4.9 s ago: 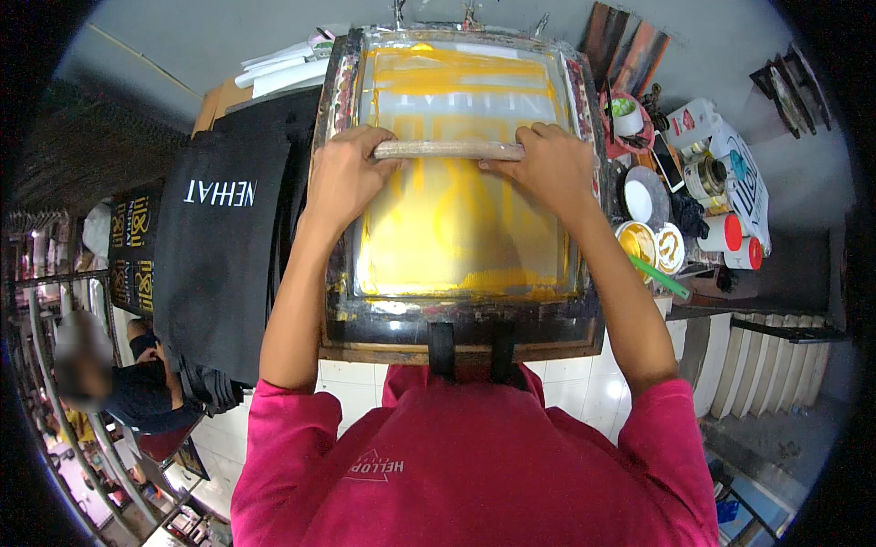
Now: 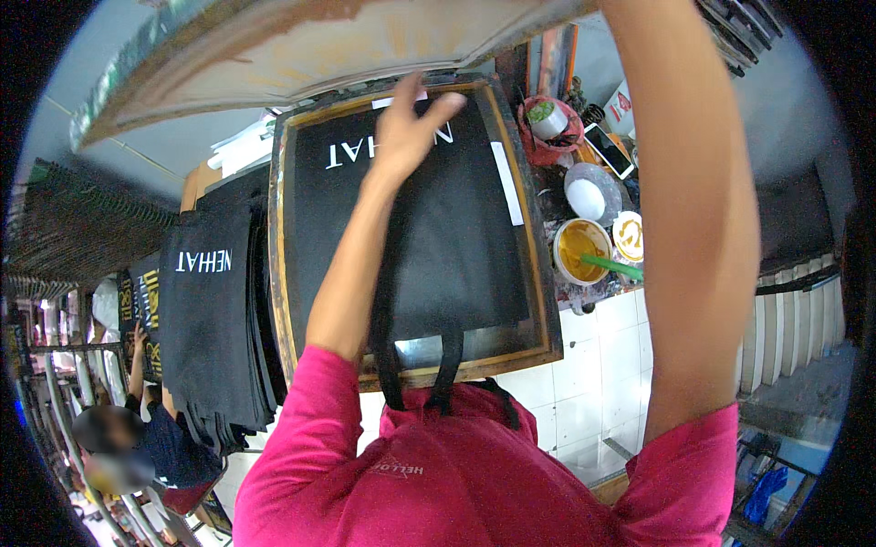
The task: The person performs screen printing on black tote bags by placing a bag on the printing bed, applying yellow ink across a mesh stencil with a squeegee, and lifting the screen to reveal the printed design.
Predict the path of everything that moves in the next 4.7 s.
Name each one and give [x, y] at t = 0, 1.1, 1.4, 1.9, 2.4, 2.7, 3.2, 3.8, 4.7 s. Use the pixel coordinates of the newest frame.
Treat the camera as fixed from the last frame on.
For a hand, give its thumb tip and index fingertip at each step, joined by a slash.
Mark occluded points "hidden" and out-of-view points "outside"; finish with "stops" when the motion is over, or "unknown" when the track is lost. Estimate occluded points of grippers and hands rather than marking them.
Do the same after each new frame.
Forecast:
wooden squeegee with yellow-inked blade: hidden [401, 296] [364, 150] [370, 149] [412, 239] [338, 201] [247, 244] [231, 245] [217, 284]
framed mesh printing screen: hidden [397, 215] [402, 214] [414, 210] stops
green-handled ink spatula: [606, 264] [606, 264] [606, 264] [606, 264] [606, 264] [605, 264] [624, 252] [619, 257] [442, 263]
black tote bag with white lettering: [408, 226] [388, 361] stops
left hand: [461, 108]/[424, 80] [362, 353]/[369, 375] [359, 357]/[372, 363] [322, 340]/[338, 343] [359, 261]/[355, 231] [300, 275]/[284, 256] [264, 303]/[259, 287] [255, 292]/[255, 277] [255, 324]/[249, 311]

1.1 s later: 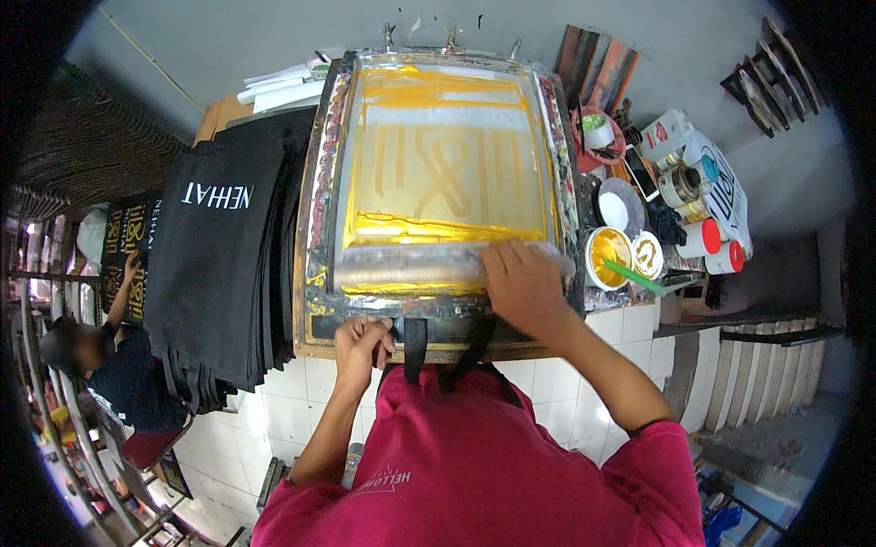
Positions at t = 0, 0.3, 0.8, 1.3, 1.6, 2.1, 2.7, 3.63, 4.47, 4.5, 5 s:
wooden squeegee with yellow-inked blade: [445, 265] [425, 112] [428, 113] [489, 207] [417, 151] [307, 172] [281, 171] [247, 216] [269, 197] [270, 196] [427, 153]
framed mesh printing screen: [442, 185] [445, 184] [466, 182] stops
green-handled ink spatula: [630, 273] [630, 273] [630, 273] [630, 273] [625, 272] [646, 264] [640, 268] [478, 241] [563, 181] [561, 177] [503, 158]
left hand: [386, 320]/[389, 345] [381, 324]/[391, 333] [350, 299]/[367, 305] [422, 219]/[428, 185] [361, 220]/[342, 196] [314, 244]/[304, 226] [299, 231]/[296, 215] [285, 270]/[276, 254] [301, 252]/[290, 234] [303, 250]/[292, 232] [401, 166]/[412, 156]
right hand: [487, 270]/[492, 259] [476, 124]/[483, 105] [474, 124]/[478, 108] [547, 208]/[554, 180] [639, 290]/[651, 288] [677, 277]/[684, 278] [652, 313]/[650, 307] [530, 246]/[521, 236] [602, 213]/[598, 200] [595, 210]/[591, 198] [517, 204]/[522, 186]

